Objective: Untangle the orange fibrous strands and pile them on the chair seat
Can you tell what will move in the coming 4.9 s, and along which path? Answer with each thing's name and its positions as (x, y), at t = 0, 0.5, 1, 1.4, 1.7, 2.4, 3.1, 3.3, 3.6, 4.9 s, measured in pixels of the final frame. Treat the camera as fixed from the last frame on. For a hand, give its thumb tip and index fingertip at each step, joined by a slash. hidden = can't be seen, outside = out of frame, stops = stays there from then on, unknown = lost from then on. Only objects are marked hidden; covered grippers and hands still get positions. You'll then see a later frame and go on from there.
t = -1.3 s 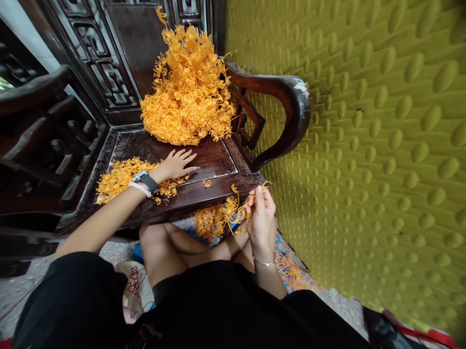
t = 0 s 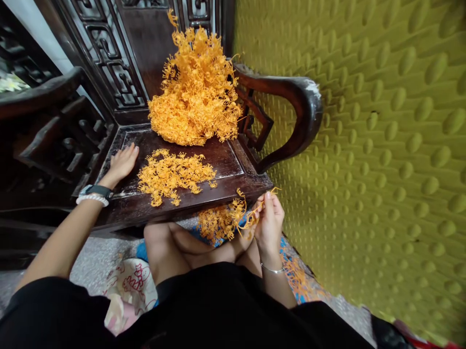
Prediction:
orange branching strand with tufts: (251, 215) (245, 213) (244, 213) (244, 214) (237, 208) (229, 223) (225, 228) (227, 224) (232, 239) (238, 246)
right hand: (268, 193)/(261, 202) (259, 193)/(253, 201) (256, 192)/(251, 201) (260, 192)/(254, 201) (251, 191)/(249, 196) (227, 210)/(220, 206) (225, 212)/(232, 216) (225, 212)/(232, 217) (224, 214)/(231, 225) (240, 202)/(239, 221)

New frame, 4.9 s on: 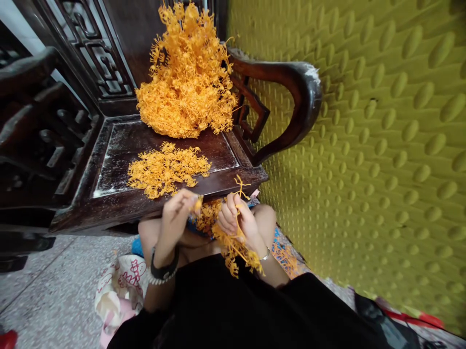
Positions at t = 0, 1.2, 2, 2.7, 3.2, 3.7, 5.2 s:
orange branching strand with tufts: (234, 238) (232, 215) (223, 220) (239, 228) (244, 228) (257, 207) (244, 208)
left hand: (190, 192)/(191, 203) (235, 222)/(230, 206) (228, 231)/(222, 223) (225, 242)/(221, 251) (213, 247)/(213, 259) (164, 178)/(163, 180) (242, 224)/(247, 213)
right hand: (236, 194)/(236, 213) (245, 181)/(238, 200) (237, 201)/(235, 203) (267, 193)/(255, 209) (307, 193)/(290, 206) (294, 170)/(279, 182) (280, 171)/(264, 182)

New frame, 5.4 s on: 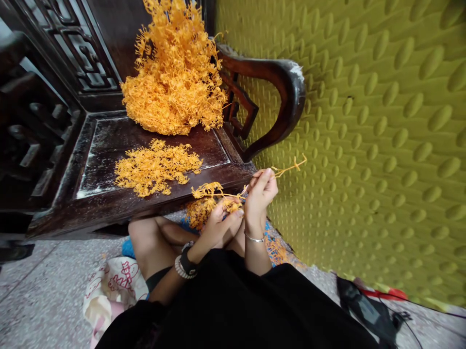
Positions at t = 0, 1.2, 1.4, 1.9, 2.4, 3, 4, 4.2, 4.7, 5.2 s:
orange branching strand with tufts: (229, 199) (258, 203) (262, 196) (248, 196) (241, 197) (236, 213) (236, 221) (229, 213) (242, 209) (246, 206)
left hand: (240, 208)/(239, 203) (211, 215)/(207, 230) (176, 182)/(179, 184) (163, 169)/(164, 156) (197, 180)/(180, 160) (219, 210)/(215, 225) (201, 228)/(202, 249) (204, 219)/(205, 227) (162, 203)/(161, 197) (147, 187)/(147, 185)
right hand: (270, 169)/(255, 179) (338, 177)/(313, 183) (323, 175)/(300, 181) (299, 166)/(280, 175) (288, 165)/(271, 174) (284, 168)/(267, 176) (304, 174)/(279, 180) (301, 169)/(277, 177) (301, 167)/(281, 177) (294, 167)/(276, 175)

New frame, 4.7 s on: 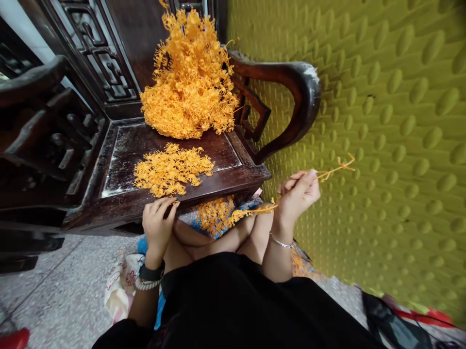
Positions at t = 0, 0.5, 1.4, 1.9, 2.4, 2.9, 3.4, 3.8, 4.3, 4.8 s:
orange branching strand with tufts: (255, 211) (258, 209) (233, 230) (221, 227) (209, 224) (223, 226) (221, 229) (201, 241) (213, 229) (216, 235)
left hand: (176, 204)/(174, 198) (163, 188)/(163, 186) (218, 211)/(227, 214) unknown
right hand: (317, 170)/(295, 179) (309, 170)/(289, 178) (257, 184)/(244, 194) (257, 252)/(242, 240) (213, 200)/(215, 216) (233, 199)/(241, 224) (233, 209)/(240, 225) (348, 170)/(321, 195) (221, 207)/(224, 211) (231, 215)/(237, 227)

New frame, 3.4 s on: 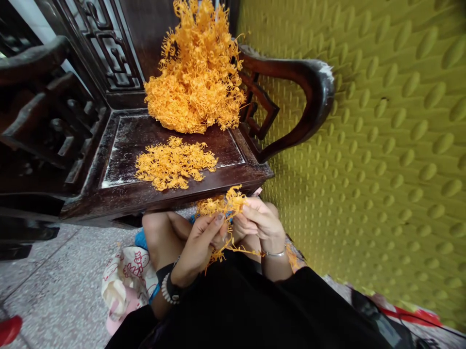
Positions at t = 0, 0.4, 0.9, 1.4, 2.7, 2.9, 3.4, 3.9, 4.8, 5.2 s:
orange branching strand with tufts: (227, 225) (206, 236) (218, 224) (221, 231) (210, 220) (213, 219) (209, 230) (212, 235) (202, 244) (202, 242)
left hand: (223, 215)/(221, 238) (200, 216)/(201, 239) (214, 211)/(218, 228) (219, 217)/(222, 237) (209, 218)/(211, 234) (210, 216)/(211, 234) (201, 216)/(202, 236) (211, 223)/(208, 244) (196, 228)/(191, 252) (198, 224)/(197, 246)
right hand: (241, 205)/(246, 222) (357, 173)/(329, 195) (229, 203)/(230, 207) (238, 211)/(242, 224) (225, 187)/(216, 195) (214, 196)/(223, 212) (264, 172)/(266, 183) (208, 207)/(202, 207) (233, 139)/(232, 141) (197, 146)/(201, 141)

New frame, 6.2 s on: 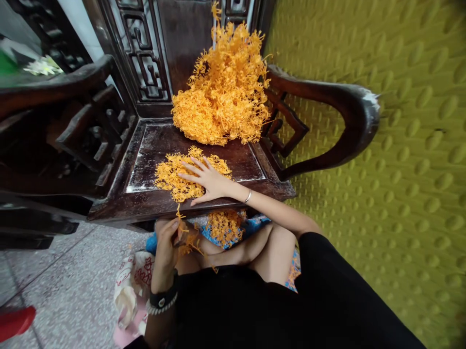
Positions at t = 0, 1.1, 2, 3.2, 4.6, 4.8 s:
orange branching strand with tufts: hidden (167, 224) (145, 217) (148, 212) (176, 228) (180, 237)
small pile of loose orange tufts: (189, 174) (160, 170) (156, 172) (157, 172) (150, 176) (153, 175)
right hand: (192, 206)/(179, 176) (193, 188)/(185, 157) (169, 159)/(169, 158) (180, 143)/(180, 147) (179, 161)/(185, 158) (187, 167)/(182, 164)

